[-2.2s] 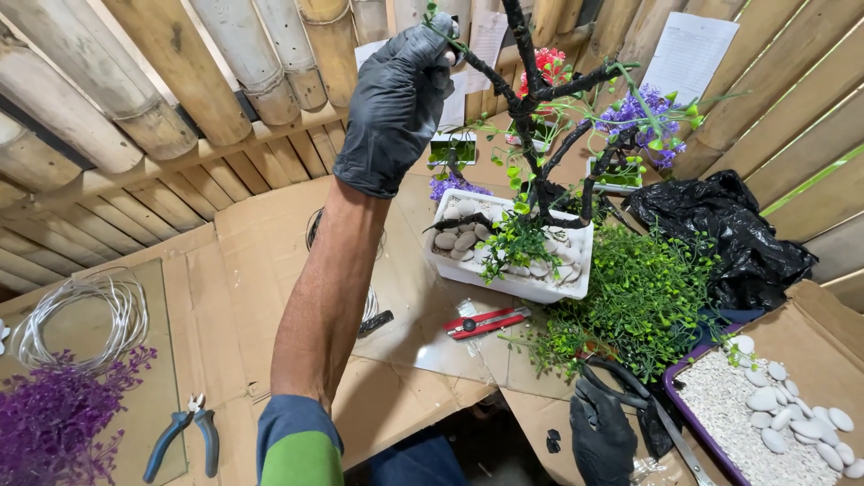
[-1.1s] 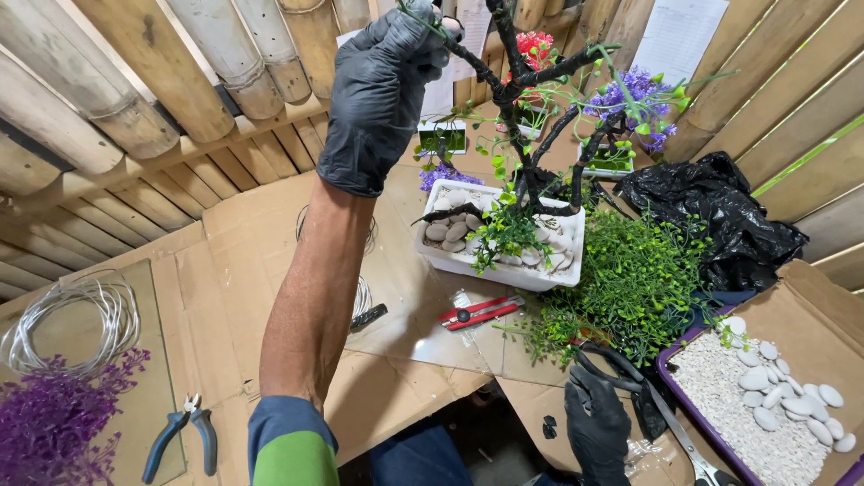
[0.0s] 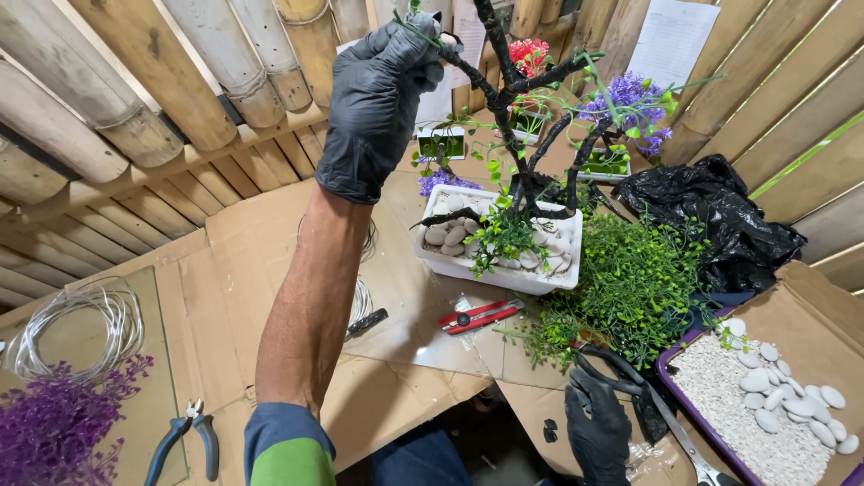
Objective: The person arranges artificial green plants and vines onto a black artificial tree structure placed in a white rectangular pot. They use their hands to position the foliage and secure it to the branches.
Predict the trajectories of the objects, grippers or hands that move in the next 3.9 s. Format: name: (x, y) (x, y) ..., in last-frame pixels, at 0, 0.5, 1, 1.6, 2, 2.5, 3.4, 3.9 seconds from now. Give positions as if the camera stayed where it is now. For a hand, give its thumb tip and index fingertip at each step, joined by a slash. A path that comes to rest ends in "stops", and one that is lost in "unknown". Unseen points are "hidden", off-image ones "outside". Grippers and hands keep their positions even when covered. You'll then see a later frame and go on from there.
left hand: (427, 29)/(435, 30) (427, 33)/(435, 31) (423, 38)/(435, 30) (425, 37)/(430, 38) (421, 42)/(432, 37) (418, 40)/(430, 18) (418, 48)/(424, 31) (421, 54)/(426, 34)
right hand: (568, 391)/(575, 372) (608, 327)/(618, 308) (480, 124)/(475, 85) (449, 83)/(446, 49) stops

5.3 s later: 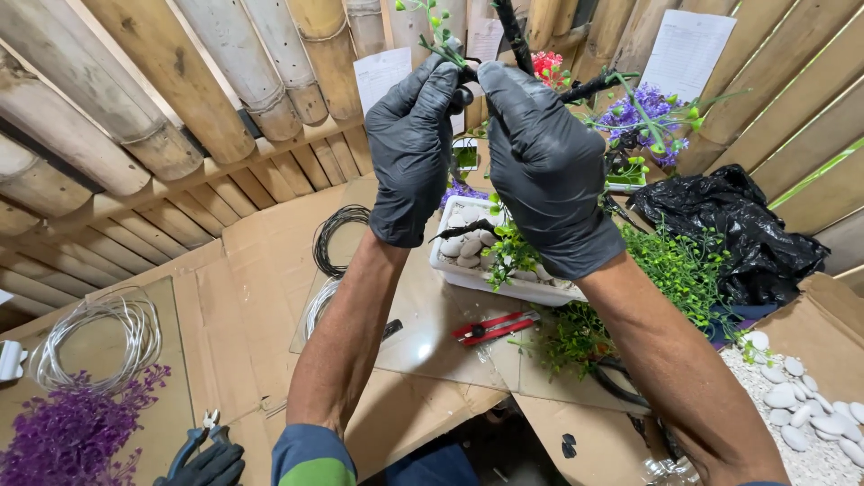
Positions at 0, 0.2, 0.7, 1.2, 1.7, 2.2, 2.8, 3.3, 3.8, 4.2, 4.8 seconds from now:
small green artificial leaf sprig: (436, 22) outside stops
long green artificial leaf sprig: hidden hidden hidden hidden hidden hidden (541, 313) (393, 210) (300, 16) outside outside
left hand: (449, 75)/(447, 53) (440, 75)/(437, 52) (444, 94)/(448, 76) (453, 227)/(457, 217) (505, 305)/(507, 304) (527, 330)/(534, 311) (557, 336)/(555, 306) (482, 246)/(480, 223) (400, 56)/(388, 36) (395, 24)/(392, 3) outside
right hand: (501, 110)/(490, 74) (511, 120)/(500, 87) (622, 236)/(619, 217) (697, 330)/(708, 316) (608, 292)/(615, 294) (726, 287)/(716, 289) (577, 335)/(593, 309) (569, 272)/(576, 241) (495, 119)/(494, 76) (471, 86)/(459, 46) (440, 54)/(438, 24)

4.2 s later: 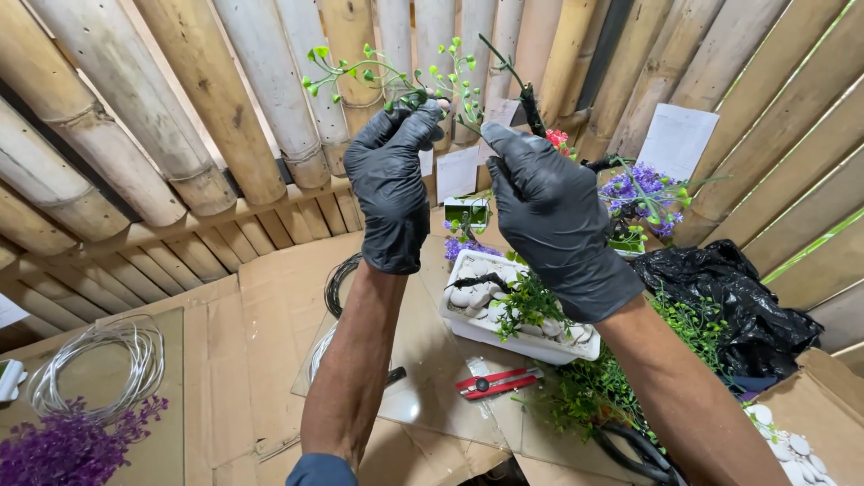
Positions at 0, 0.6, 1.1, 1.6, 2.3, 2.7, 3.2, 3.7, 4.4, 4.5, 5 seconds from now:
long green artificial leaf sprig: (365, 76) (381, 55) (385, 53) (396, 44) (396, 45) (396, 48) (393, 49) (392, 53) (395, 45) (390, 52) (390, 59)
left hand: (435, 108)/(433, 93) (468, 91)/(450, 90) (464, 94)/(447, 89) (472, 100)/(453, 89) (468, 113)/(446, 96) (458, 116)/(435, 77) (461, 115)/(445, 103) (466, 116)/(445, 99) (465, 112)/(444, 90) (468, 113)/(446, 90) (467, 116)/(447, 97)
right hand: (493, 159)/(486, 128) (469, 133)/(470, 111) (470, 134)/(467, 115) (476, 131)/(466, 118) (476, 125)/(465, 114) (472, 124)/(468, 124) (461, 123)/(470, 119) (468, 118)/(483, 119) (471, 125)/(466, 128) (471, 127)/(468, 130) (473, 127)/(469, 135)

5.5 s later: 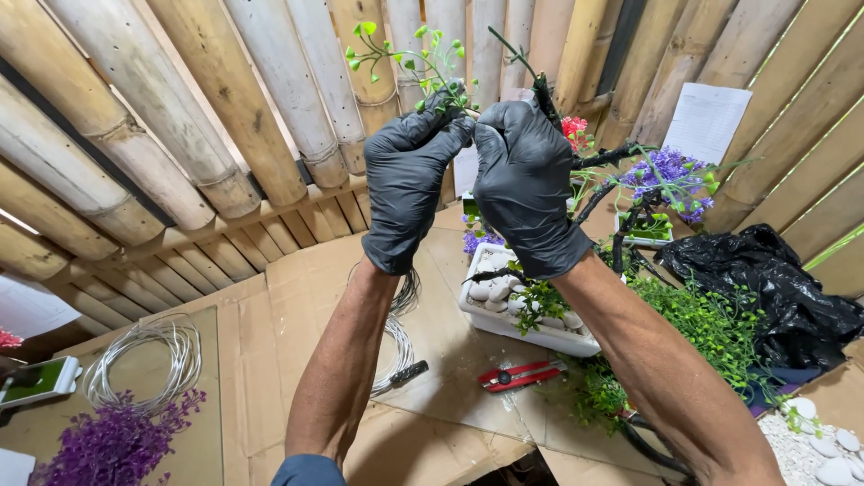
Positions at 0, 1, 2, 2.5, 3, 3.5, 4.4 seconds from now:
long green artificial leaf sprig: (397, 57) (389, 84) stops
left hand: (480, 113)/(460, 96) (459, 183)/(445, 158) (454, 409)/(454, 402) (454, 422)/(453, 411) stops
right hand: (482, 120)/(485, 123) (550, 232)/(543, 209) unknown

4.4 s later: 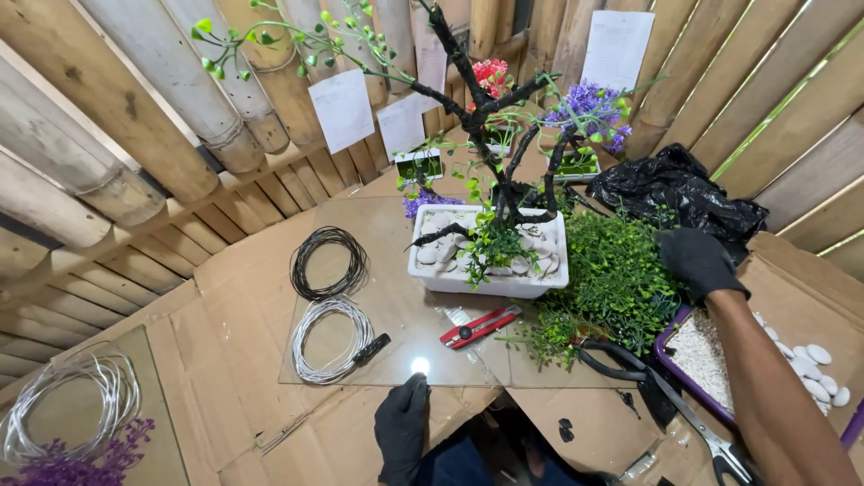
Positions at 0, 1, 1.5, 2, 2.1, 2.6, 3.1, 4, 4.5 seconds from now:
green artificial sprig with lime tips: hidden (666, 186) (666, 221) (612, 285) (595, 281) (524, 311) (572, 362) (585, 379) (570, 376)
left hand: (422, 388)/(419, 376) (421, 388)/(416, 377) (494, 377)/(459, 338) (575, 319)/(577, 287) (561, 311)/(565, 282) (506, 342)/(519, 316) (560, 389)/(571, 386) (546, 402)/(553, 414) (539, 396)/(547, 398)
right hand: (651, 228)/(664, 265) (690, 202)/(698, 180) (684, 223)/(690, 194) (644, 282)/(622, 259) (642, 286)/(611, 251) (635, 261)/(625, 235) (575, 394)/(563, 340) (561, 386)/(560, 362) (549, 400)/(548, 375)

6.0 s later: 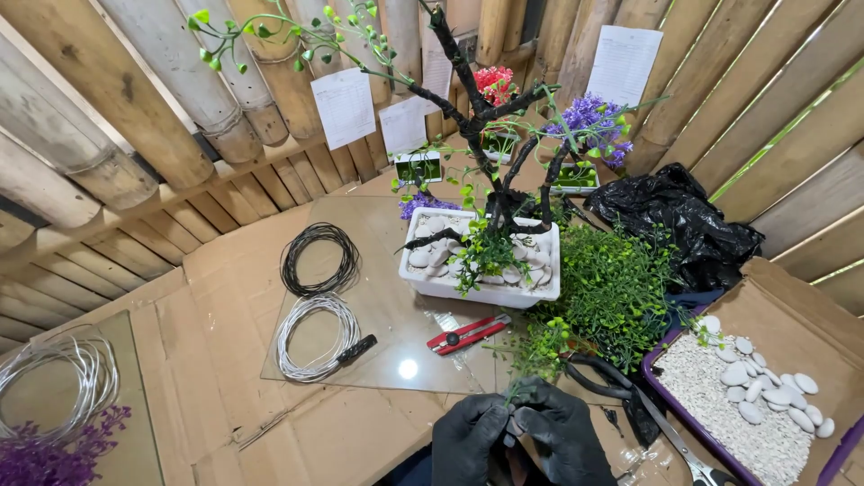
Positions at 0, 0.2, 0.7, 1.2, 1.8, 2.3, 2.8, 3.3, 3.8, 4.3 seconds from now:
green artificial sprig with lime tips: (528, 378) (550, 359) (578, 275) (675, 198) outside outside outside outside outside outside
left hand: (503, 406)/(509, 405) (511, 398)/(521, 411) (522, 342)/(528, 338) (503, 303)/(514, 286) (453, 102)/(444, 58) (472, 77)/(477, 54) (470, 67)/(477, 52) (468, 60)/(478, 49) (470, 73)/(477, 64) (462, 78)/(461, 64)
right hand: (519, 410)/(515, 392) (524, 400)/(520, 386) (531, 330)/(530, 322) (589, 262)/(611, 258) outside (471, 15)/(477, 23) (462, 30)/(470, 34) (458, 38)/(468, 45) (469, 41)/(479, 55) (458, 51)/(470, 68)

